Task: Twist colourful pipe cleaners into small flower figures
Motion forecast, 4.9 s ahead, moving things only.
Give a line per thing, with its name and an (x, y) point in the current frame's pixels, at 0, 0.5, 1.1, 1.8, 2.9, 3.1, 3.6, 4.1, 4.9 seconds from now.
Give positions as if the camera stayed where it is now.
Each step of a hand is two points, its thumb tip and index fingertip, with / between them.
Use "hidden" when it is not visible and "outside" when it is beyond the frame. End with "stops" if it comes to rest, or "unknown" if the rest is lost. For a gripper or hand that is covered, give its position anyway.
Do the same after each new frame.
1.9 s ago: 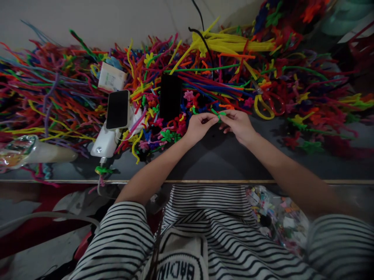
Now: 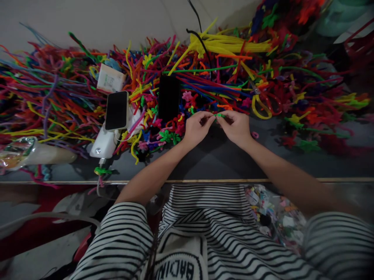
green pipe cleaner flower: (219, 116) (219, 118) (217, 117) (214, 114) (220, 121) (191, 101) (202, 111) (214, 122) (214, 122)
blue pipe cleaner: hidden hidden hidden hidden hidden hidden hidden (230, 76) (238, 109)
left hand: (215, 116)/(214, 119) (218, 118)/(216, 123) (215, 116)/(213, 120) (211, 108)/(207, 116) (222, 124)/(220, 120) (195, 104)/(188, 93) (213, 125)/(197, 89) (210, 118)/(194, 88) (213, 125)/(208, 97)
right hand: (216, 117)/(214, 118) (216, 116)/(214, 117) (214, 119)/(215, 119) (215, 112)/(218, 118) (218, 121)/(216, 121) (220, 114)/(218, 115) (230, 108)/(233, 95) (241, 98)/(246, 77) (236, 102)/(238, 82)

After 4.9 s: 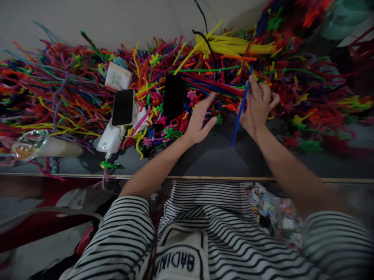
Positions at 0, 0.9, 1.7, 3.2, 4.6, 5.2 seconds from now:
blue pipe cleaner: (241, 108) (220, 81) (225, 91) (217, 113) (219, 125) (220, 117)
left hand: (217, 123)/(213, 96) (218, 130)/(217, 99) (213, 105)/(212, 112) (213, 118)/(218, 114) (213, 124)/(221, 122) (217, 119)/(219, 119)
right hand: (240, 101)/(242, 82) (232, 105)/(229, 102) (234, 105)/(237, 84) (219, 120)/(214, 123) (220, 124)/(220, 129) (220, 122)/(220, 125)

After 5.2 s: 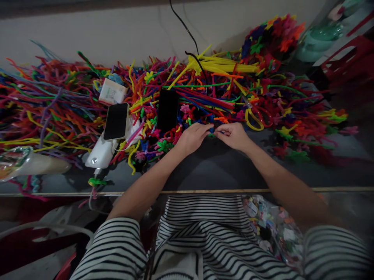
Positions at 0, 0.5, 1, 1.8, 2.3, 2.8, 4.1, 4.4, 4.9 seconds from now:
blue pipe cleaner: (213, 130) (216, 137) (225, 116) (213, 128) (212, 134) (213, 126) (212, 122) (212, 121) (212, 134)
left hand: (210, 133)/(212, 132) (209, 134)/(205, 142) (215, 141)/(218, 136) (210, 130)/(212, 124) (214, 133)/(210, 136) (196, 122)/(184, 102) (217, 143)/(211, 148) (208, 126)/(208, 123) (213, 131)/(208, 137)
right hand: (213, 135)/(213, 138) (213, 139)/(213, 141) (223, 118)/(222, 121) (213, 132)/(215, 136) (210, 138)/(213, 141) (212, 129)/(213, 133) (211, 130)/(212, 133) (210, 130)/(212, 134) (206, 139)/(208, 140)

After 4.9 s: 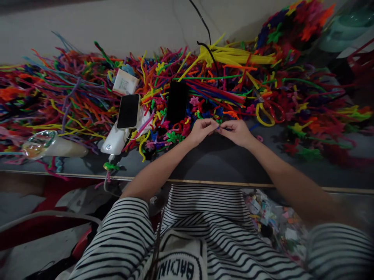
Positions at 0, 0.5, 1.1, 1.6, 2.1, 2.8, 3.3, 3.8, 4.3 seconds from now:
blue pipe cleaner: (220, 127) (222, 130) (220, 122) (225, 113) (216, 119) (218, 128) (218, 129) (220, 117) (221, 117)
left hand: (222, 123)/(216, 130) (221, 132)/(216, 134) (220, 121)/(216, 127) (219, 121)/(220, 128) (213, 121)/(214, 122) (219, 127)/(215, 131) (220, 132)/(216, 133) (215, 126)/(221, 116) (215, 125)/(219, 118)
right hand: (214, 130)/(216, 133) (216, 132)/(216, 134) (219, 126)/(217, 128) (227, 117)/(225, 118) (219, 125)/(218, 129) (217, 129)/(216, 134) (218, 130)/(216, 133) (221, 123)/(219, 129) (222, 125)/(220, 129)

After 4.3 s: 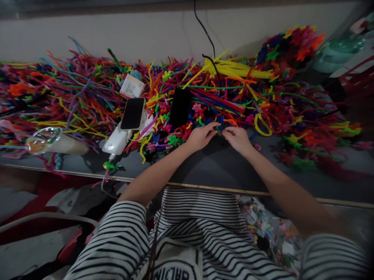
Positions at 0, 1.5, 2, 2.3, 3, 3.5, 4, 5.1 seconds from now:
blue pipe cleaner: (221, 124) (218, 130) (219, 135) (221, 142) (223, 123) (223, 125) (221, 122) (220, 124)
left hand: (215, 132)/(220, 125) (217, 131)/(216, 134) (222, 130)/(214, 138) (222, 147)/(218, 152) (222, 130)/(219, 126) (217, 118)/(219, 127) (218, 123)/(216, 121) (221, 127)/(217, 128)
right hand: (222, 132)/(220, 136) (217, 134)/(216, 140) (223, 132)/(219, 131) (224, 136)/(221, 132) (231, 123)/(225, 120) (233, 121)/(229, 116) (232, 123)/(228, 117) (221, 130)/(218, 130)

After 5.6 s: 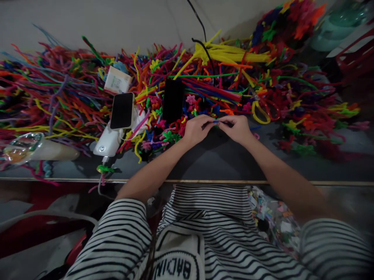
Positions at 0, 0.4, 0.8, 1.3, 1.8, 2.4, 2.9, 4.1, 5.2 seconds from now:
blue pipe cleaner: (216, 121) (215, 119) (219, 130) (218, 134) (216, 133) (217, 126) (216, 128) (215, 131) (214, 124)
left hand: (216, 123)/(217, 124) (215, 121)/(215, 121) (212, 128)/(218, 128) (210, 131)/(218, 131) (214, 130)/(212, 132) (211, 125)/(216, 122) (214, 127)/(213, 128) (217, 129)/(214, 132) (213, 121)/(212, 127)
right hand: (218, 123)/(216, 123) (216, 120)/(215, 122) (216, 131)/(218, 132) (218, 134)/(220, 134) (216, 132)/(217, 133) (218, 126)/(217, 127) (216, 129)/(216, 130) (216, 130)/(217, 131) (217, 125)/(218, 128)

